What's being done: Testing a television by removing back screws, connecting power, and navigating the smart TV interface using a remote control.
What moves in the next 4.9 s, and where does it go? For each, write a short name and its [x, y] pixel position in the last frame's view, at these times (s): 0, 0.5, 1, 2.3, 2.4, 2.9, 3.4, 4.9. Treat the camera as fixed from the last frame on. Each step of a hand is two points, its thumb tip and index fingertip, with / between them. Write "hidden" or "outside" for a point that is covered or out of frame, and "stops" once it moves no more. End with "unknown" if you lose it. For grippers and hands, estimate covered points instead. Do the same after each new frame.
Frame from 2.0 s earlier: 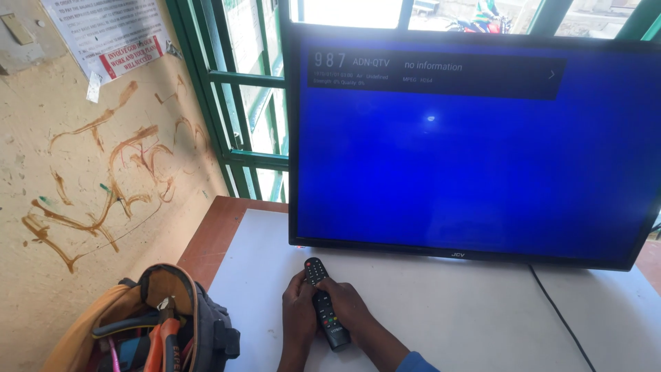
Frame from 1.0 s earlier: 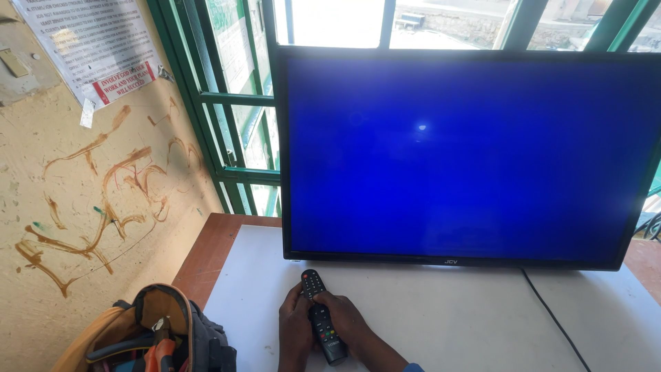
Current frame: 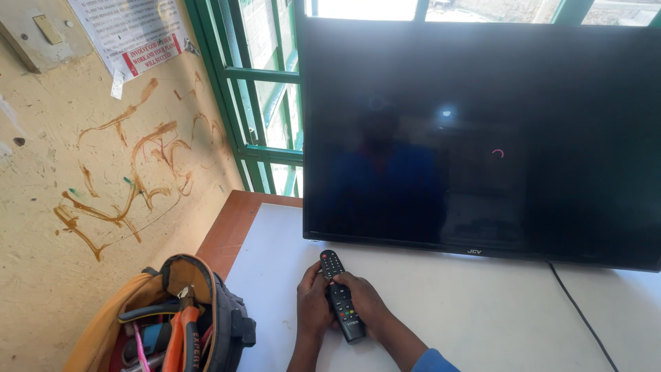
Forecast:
right hand: [336, 275]/[330, 289] [337, 282]/[327, 291] [340, 298]/[327, 289] [339, 290]/[330, 282] stops

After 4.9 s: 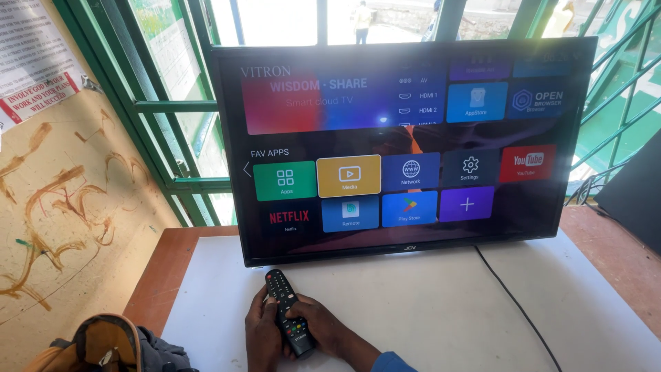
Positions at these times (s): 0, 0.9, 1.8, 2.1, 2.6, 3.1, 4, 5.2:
right hand: [288, 314]/[278, 308] [292, 302]/[279, 307] [293, 300]/[285, 303] [293, 302]/[283, 304] [291, 296]/[276, 299] [284, 303]/[275, 306] stops

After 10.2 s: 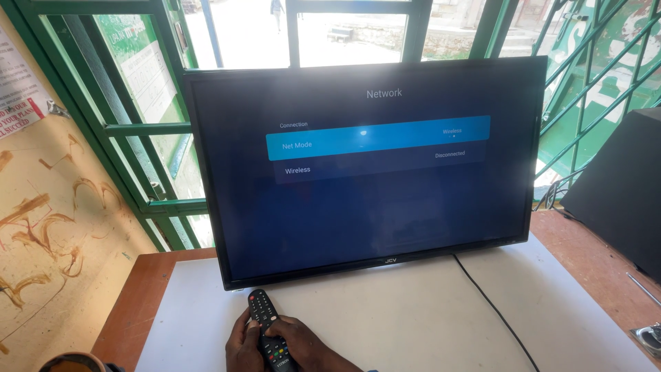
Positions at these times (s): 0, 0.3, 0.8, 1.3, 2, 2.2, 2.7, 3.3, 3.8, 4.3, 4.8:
right hand: [269, 330]/[260, 331] [270, 314]/[262, 326] [264, 334]/[259, 333] [268, 331]/[259, 331] [271, 336]/[258, 328] [270, 337]/[259, 329] [269, 330]/[259, 328] [268, 328]/[259, 330] [264, 326]/[255, 331] [262, 328]/[258, 333] [271, 336]/[259, 329]

